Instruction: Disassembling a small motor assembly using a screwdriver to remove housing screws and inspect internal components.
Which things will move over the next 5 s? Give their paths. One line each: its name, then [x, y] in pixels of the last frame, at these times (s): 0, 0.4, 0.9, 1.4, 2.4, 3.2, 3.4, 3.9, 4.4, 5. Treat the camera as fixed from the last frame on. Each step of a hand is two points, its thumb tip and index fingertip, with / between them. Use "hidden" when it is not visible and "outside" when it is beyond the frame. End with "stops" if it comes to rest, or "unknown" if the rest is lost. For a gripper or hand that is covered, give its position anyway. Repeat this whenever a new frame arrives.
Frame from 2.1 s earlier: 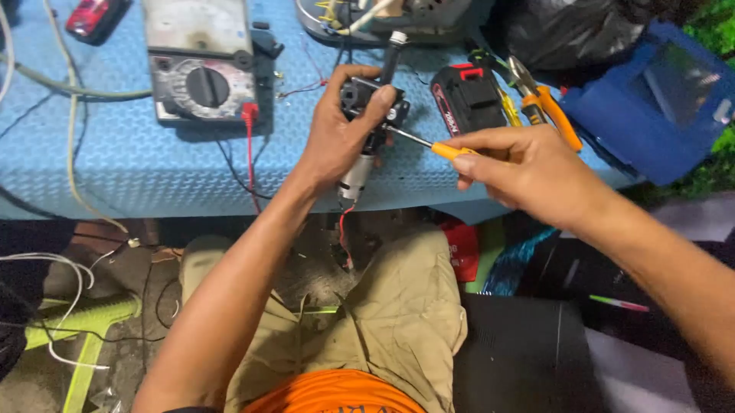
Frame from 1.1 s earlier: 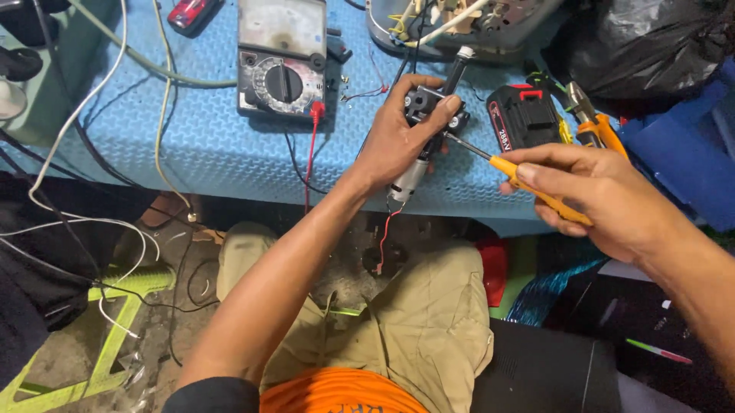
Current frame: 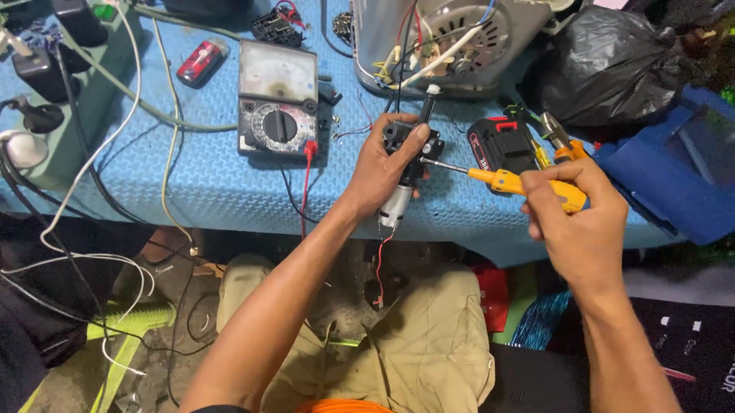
yellow-handled screwdriver: [508, 182] [502, 178] [497, 178] [497, 174] [497, 159] [494, 160] [500, 158] [500, 158] [502, 155] [508, 152]
left hand: [424, 130]/[418, 122] [421, 128]/[416, 125] [418, 126]/[414, 123] [415, 124]/[412, 124] [410, 120]/[415, 136] [407, 121]/[407, 123] [407, 119]/[408, 120] [406, 122]/[406, 113] stops
right hand: [529, 175]/[533, 185] [527, 187]/[539, 164] [505, 190]/[526, 170] [509, 185]/[530, 165] [537, 170]/[587, 133] [532, 165]/[581, 138] [540, 183]/[604, 124] [538, 162]/[593, 129] [549, 171]/[599, 140] [528, 173]/[616, 123]

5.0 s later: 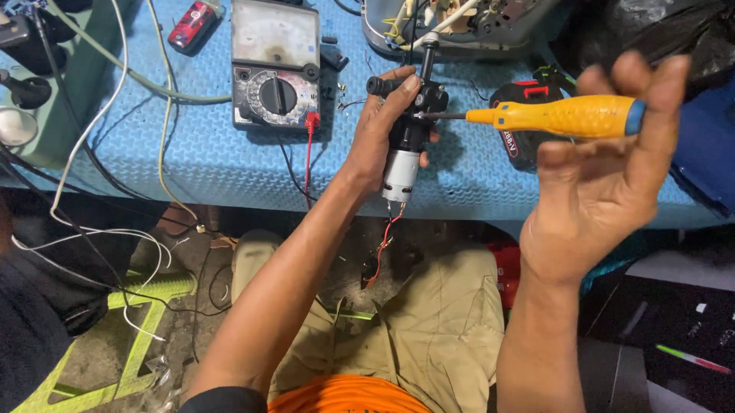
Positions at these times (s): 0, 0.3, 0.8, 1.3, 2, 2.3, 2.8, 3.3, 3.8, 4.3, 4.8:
yellow-handled screwdriver: [531, 117] [531, 112] [530, 123] [534, 122] [535, 129] [557, 127] [544, 136] [535, 140] [517, 149] [506, 143] [521, 156]
left hand: [414, 85]/[416, 71] [412, 86]/[415, 72] [412, 85]/[413, 73] [415, 86]/[414, 73] [415, 86]/[412, 74] [414, 87]/[411, 72] [412, 85]/[415, 73] [418, 85]/[414, 77] [433, 105]/[422, 79] [432, 103]/[418, 82] [441, 112]/[427, 88]
right hand: [554, 143]/[675, 76] [585, 139]/[684, 78] [574, 141]/[656, 99] [568, 134]/[663, 93] [576, 148]/[654, 112] [599, 142]/[688, 114] [580, 149]/[644, 125] [553, 147]/[608, 131] [513, 157]/[490, 146] [543, 156]/[495, 133] [501, 165]/[490, 145]

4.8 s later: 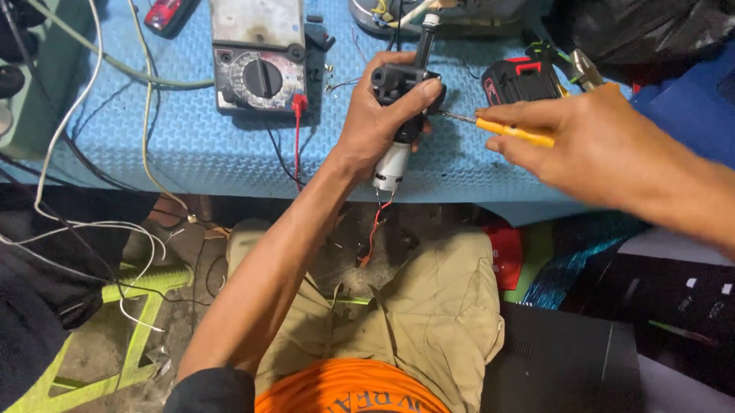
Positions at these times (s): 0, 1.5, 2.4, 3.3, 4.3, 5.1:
black and silver motor pump assembly: [402, 116] [397, 117] [395, 114] [394, 109] stops
yellow-handled screwdriver: [517, 132] [513, 125] [503, 117] [518, 102] [527, 78] [526, 87]
left hand: [434, 88]/[419, 64] [419, 81]/[410, 58] [414, 77]/[406, 59] [399, 61]/[400, 52] [394, 88]/[393, 44] [394, 84]/[392, 44]
right hand: [497, 141]/[485, 121] [497, 130]/[491, 93] [500, 133]/[484, 103] [516, 102]/[532, 93] [590, 71]/[637, 25] [591, 88]/[645, 52]

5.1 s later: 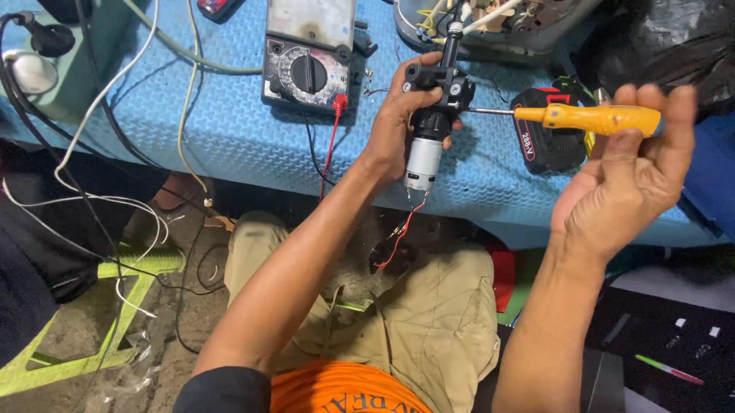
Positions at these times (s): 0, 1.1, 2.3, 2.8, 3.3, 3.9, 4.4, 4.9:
yellow-handled screwdriver: [566, 117] [574, 120] [576, 128] [570, 138] [573, 135] [573, 133] [569, 137] [572, 139]
right hand: [629, 126]/[684, 100] [627, 135]/[695, 105] [636, 151]/[693, 121] [626, 156]/[678, 136] [627, 152]/[689, 134] [617, 153]/[690, 133] [619, 159]/[679, 139] [620, 160]/[692, 141]

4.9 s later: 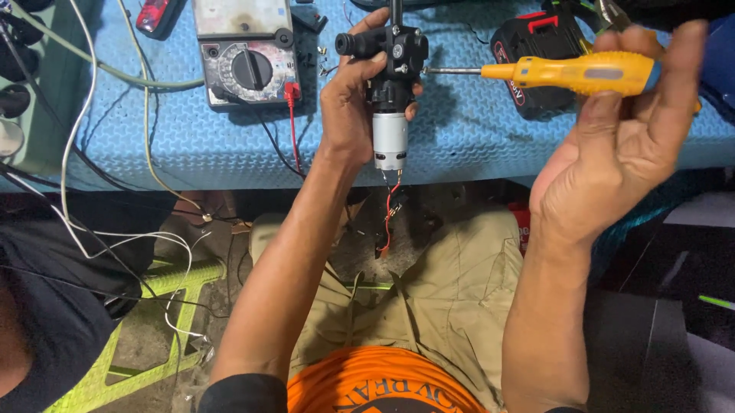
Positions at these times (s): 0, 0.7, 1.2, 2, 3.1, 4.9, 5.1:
yellow-handled screwdriver: [542, 72] [544, 73] [542, 79] [537, 138] [468, 99] hidden hidden
right hand: [606, 85]/[694, 39] [608, 84]/[683, 43] [597, 85]/[676, 47] [539, 71]/[550, 64] [432, 79]/[435, 75] unknown

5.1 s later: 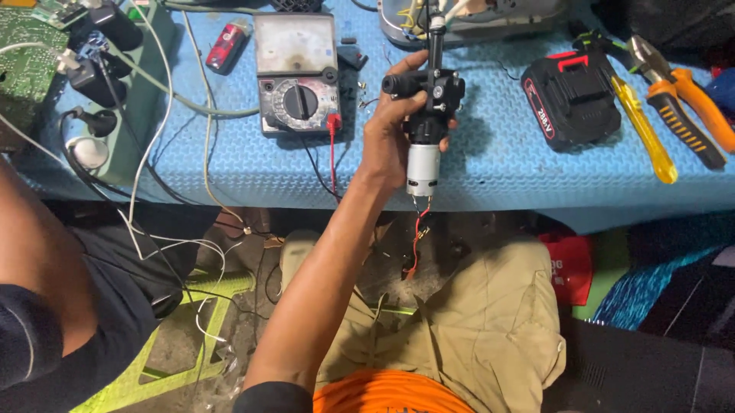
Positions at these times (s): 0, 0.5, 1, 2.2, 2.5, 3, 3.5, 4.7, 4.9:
black and silver motor pump assembly: [428, 119] [425, 123] [428, 127] [424, 128] [424, 129] [431, 134] [427, 129] stops
yellow-handled screwdriver: hidden [542, 277] [561, 159] [545, 112] [538, 103] [546, 101] [535, 95] [526, 87] [528, 91]
left hand: [425, 102]/[428, 55] [429, 79]/[430, 58] [438, 92]/[436, 67] [434, 95]/[437, 69] [438, 96]/[440, 72] [451, 99]/[447, 78] [437, 90]/[439, 70] stops
right hand: [660, 401]/[670, 388] [501, 306]/[576, 284] [579, 178]/[624, 149] [549, 128]/[536, 95] [525, 114]/[501, 95] [546, 127]/[512, 95] [524, 108]/[510, 97] [517, 93]/[522, 82] [538, 103]/[509, 82]

